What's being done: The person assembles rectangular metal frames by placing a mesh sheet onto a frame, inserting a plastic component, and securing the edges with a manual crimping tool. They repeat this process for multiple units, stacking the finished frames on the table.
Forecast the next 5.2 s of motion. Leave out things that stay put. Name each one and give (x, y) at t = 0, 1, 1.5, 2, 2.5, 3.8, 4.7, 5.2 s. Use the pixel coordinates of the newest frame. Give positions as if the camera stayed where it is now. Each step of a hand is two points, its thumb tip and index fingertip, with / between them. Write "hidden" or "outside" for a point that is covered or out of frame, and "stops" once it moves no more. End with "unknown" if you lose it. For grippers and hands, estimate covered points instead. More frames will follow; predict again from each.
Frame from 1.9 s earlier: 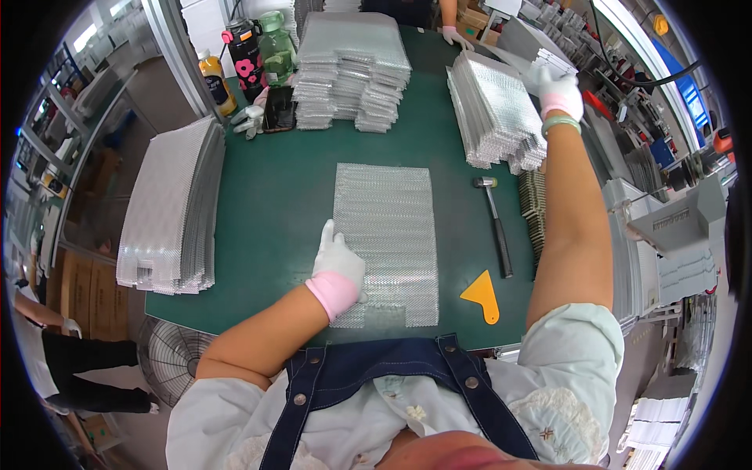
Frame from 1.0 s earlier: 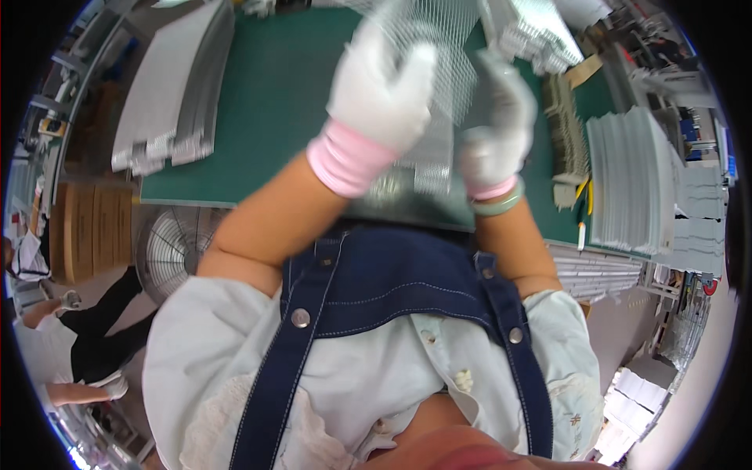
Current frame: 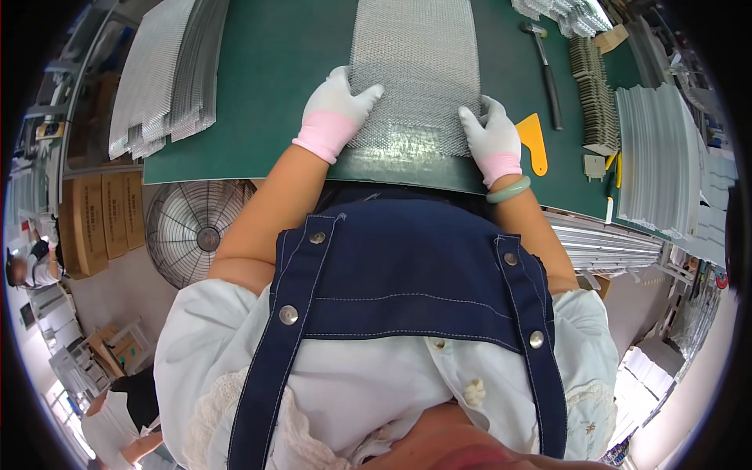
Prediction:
notched metal mesh sheet (outer layer): (415, 73) (417, 74) (416, 82) (441, 95) (426, 136) stops
grey-green plastic latch: (593, 167) (593, 167) (593, 167) (586, 166) (580, 165) (405, 193) (419, 194) (423, 172)
left hand: (382, 90)/(342, 70) (387, 106)/(347, 89) (394, 148)/(380, 131) (387, 178)/(381, 156) (364, 163)/(384, 186) (391, 190)/(392, 190) (389, 205)/(386, 205) (409, 129)/(425, 104)
right hand: (460, 110)/(486, 99) (453, 115)/(480, 108) (440, 147)/(452, 134) (576, 142)/(591, 142) (580, 169)/(592, 171) (415, 185)/(412, 183) (465, 186)/(443, 196) (425, 174)/(413, 179)

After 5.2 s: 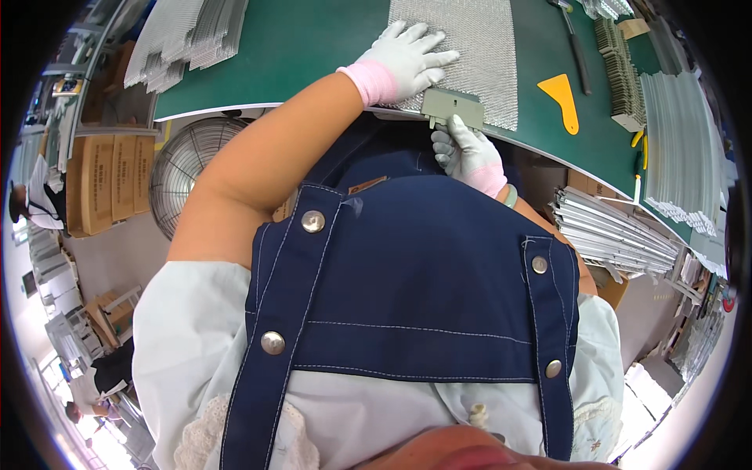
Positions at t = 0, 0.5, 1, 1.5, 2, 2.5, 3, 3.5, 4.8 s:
grey-green plastic latch: (452, 109) (466, 123) (466, 126) (470, 137) (474, 140) (463, 94) stops
aluminium frame strip: hidden hidden hidden hidden hidden (575, 257) (580, 260) (545, 126) (439, 167)
left hand: (437, 74)/(454, 51) (447, 96)/(459, 72) (468, 104)/(482, 68) (453, 109)/(478, 84) (458, 110)/(484, 90) (443, 122)/(477, 93) (473, 148)/(493, 109) outside (375, 104)/(351, 95)
right hand: (454, 116)/(440, 123) (471, 130)/(459, 138) (468, 127)/(458, 129) (472, 137)/(462, 139) (477, 141)/(465, 141) (585, 229)/(589, 244) (575, 247)/(566, 241) (630, 250)/(622, 229) (505, 140)/(527, 113)

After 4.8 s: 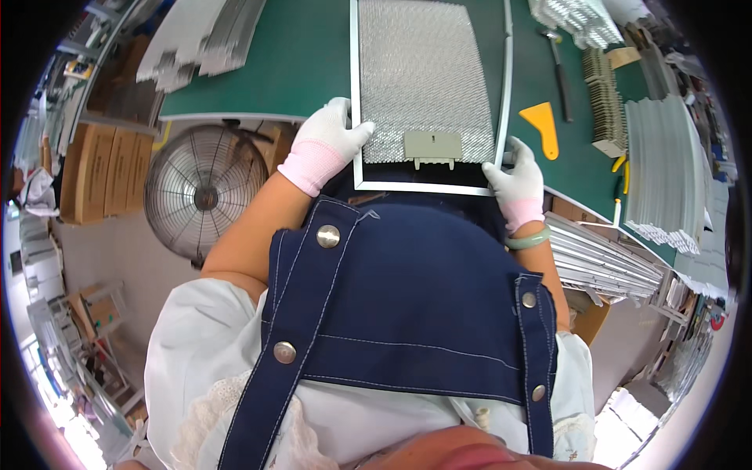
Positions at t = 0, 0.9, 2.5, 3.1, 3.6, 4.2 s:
notched metal mesh sheet (outer layer): (423, 76) (423, 76) (430, 121) (430, 125) (431, 129) (435, 134)
grey-green plastic latch: (432, 147) (432, 147) (421, 163) (426, 167) (428, 169) (428, 174)
aluminium frame strip: (423, 188) (415, 209) (415, 182) (421, 186) stops
left hand: (369, 124)/(347, 114) (361, 162)/(369, 162) (380, 132)/(386, 129) (385, 144)/(392, 137) (387, 159)/(394, 149) (379, 148)/(387, 148)
right hand: (488, 165)/(511, 141) (487, 178)/(480, 180) (465, 167)/(455, 169) (479, 167)/(472, 163) (483, 158)/(475, 154) (479, 178)/(470, 183)

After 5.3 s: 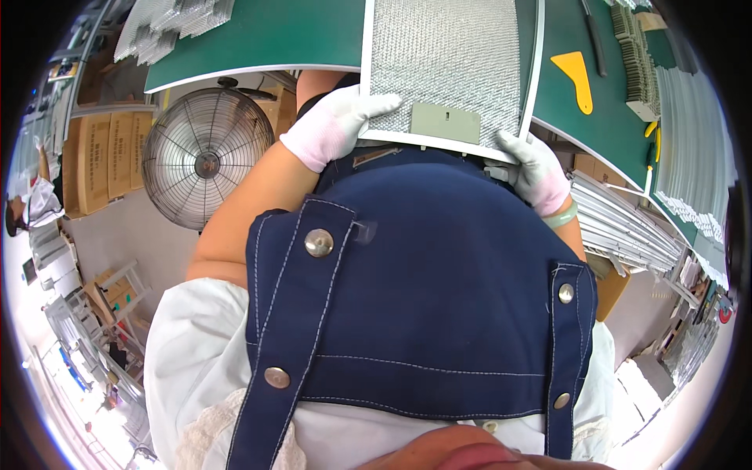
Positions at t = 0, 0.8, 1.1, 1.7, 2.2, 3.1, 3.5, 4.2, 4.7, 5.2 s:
notched metal mesh sheet (outer layer): (444, 56) (447, 35) (469, 2) (497, 84) (453, 108) (446, 101) (444, 101) (429, 113) outside outside
grey-green plastic latch: (445, 123) (444, 152) (463, 147) (590, 191) (597, 187) (583, 171) (581, 170) (570, 169) (582, 164) (473, 43)
aluminium frame strip: (437, 143) (441, 173) (464, 170) (604, 207) (611, 207) (597, 186) (596, 186) (587, 183) (583, 186) (465, 53)
left hand: (396, 91)/(409, 91) outside outside (384, 150)/(391, 140) (539, 49)/(516, 29) (439, 8)/(409, 2) (419, 9)/(391, 1) (382, 6)/(366, 9) (444, 11)/(425, 14) outside
right hand: (510, 124)/(494, 124) (521, 122)/(503, 97) (548, 129)/(528, 84) (608, 105)/(587, 89) (560, 48)/(579, 52) (476, 17)/(508, 24) (464, 10)/(483, 15) (434, 16)/(444, 19) outside (551, 61)/(546, 38)

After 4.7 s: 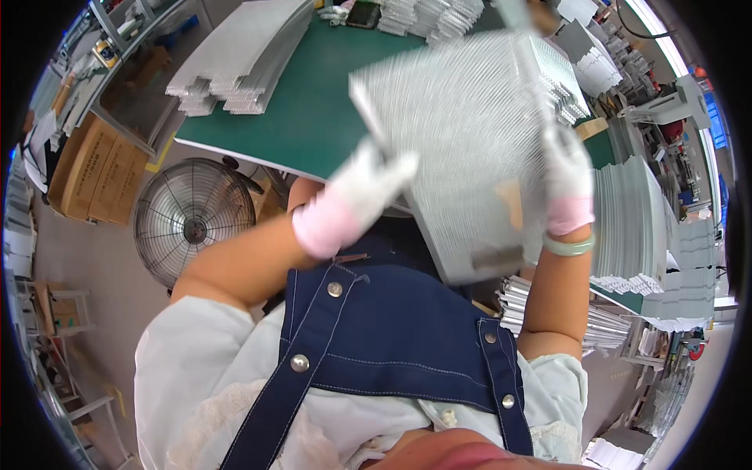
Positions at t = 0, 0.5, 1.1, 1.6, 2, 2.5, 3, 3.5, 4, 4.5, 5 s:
notched metal mesh sheet (outer layer): (464, 147) (503, 124) (439, 249) (489, 105) (497, 105) (492, 103) (494, 97) (496, 98) (493, 97) (502, 92) (445, 82)
grey-green plastic latch: (498, 260) (433, 180) (442, 180) (453, 180) (461, 180) (458, 179) (439, 175) (436, 176) (436, 173) (426, 159) (423, 49)
aluminium frame strip: (499, 274) (427, 187) (438, 199) (448, 188) (457, 188) (454, 187) (432, 182) (429, 184) (429, 183) (423, 169) (417, 44)
left hand: (418, 164)/(406, 159) (435, 130)/(432, 118) (401, 209)/(414, 191) (479, 27)/(475, 16) (473, 32)/(473, 21) (479, 34)/(477, 20) outside (479, 16)/outside (472, 25)/outside (473, 33)/outside (507, 192)/(502, 151)
right hand: (545, 132)/(540, 130) (487, 190)/(488, 172) (459, 219)/(458, 204) (546, 129)/(543, 107) (587, 91)/(604, 80) (577, 91)/(585, 46) (581, 89)/(581, 64) (586, 95)/(588, 73) (578, 70)/(585, 44) (562, 48)/(568, 31) (478, 207)/(478, 191)

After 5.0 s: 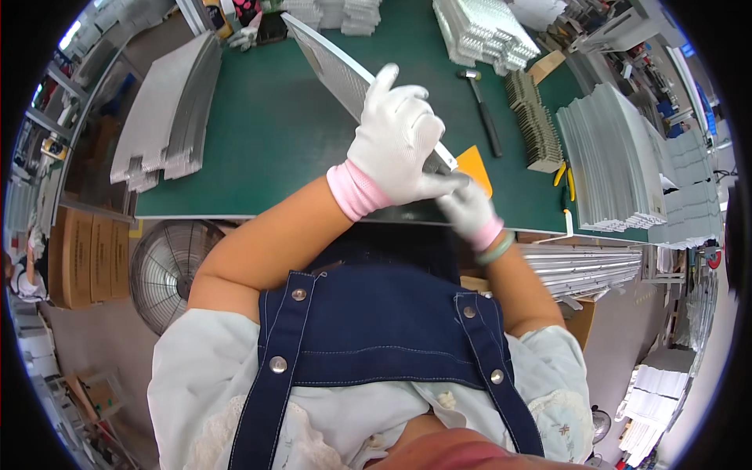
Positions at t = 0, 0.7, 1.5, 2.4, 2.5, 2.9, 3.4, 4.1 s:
notched metal mesh sheet (outer layer): (347, 85) (360, 86) (364, 88) (394, 64) (404, 67) (405, 79) stops
grey-green plastic latch: (310, 59) (324, 56) (323, 52) (366, 33) (373, 35) (373, 43) stops
aluminium frame strip: (302, 56) (319, 58) (317, 54) (359, 27) (367, 32) (365, 39) (367, 38) (372, 42)
black-handled mallet: (484, 110) (520, 96) (537, 130) (535, 161) stops
orange power screwdriver with grey feeder: (625, 28) (625, 28) (625, 28) (602, 11) (565, 2) (564, 26) (558, 71) (518, 71)
left hand: (454, 179)/(433, 138) (466, 179)/(453, 129) (461, 169)/(447, 137) (465, 161)/(462, 135) (479, 158)/(475, 132) (500, 161)/(510, 136) (501, 161)/(510, 133) (504, 157)/(496, 123)
right hand: (434, 195)/(432, 177) (527, 136)/(530, 122) (572, 158)/(568, 125) unknown

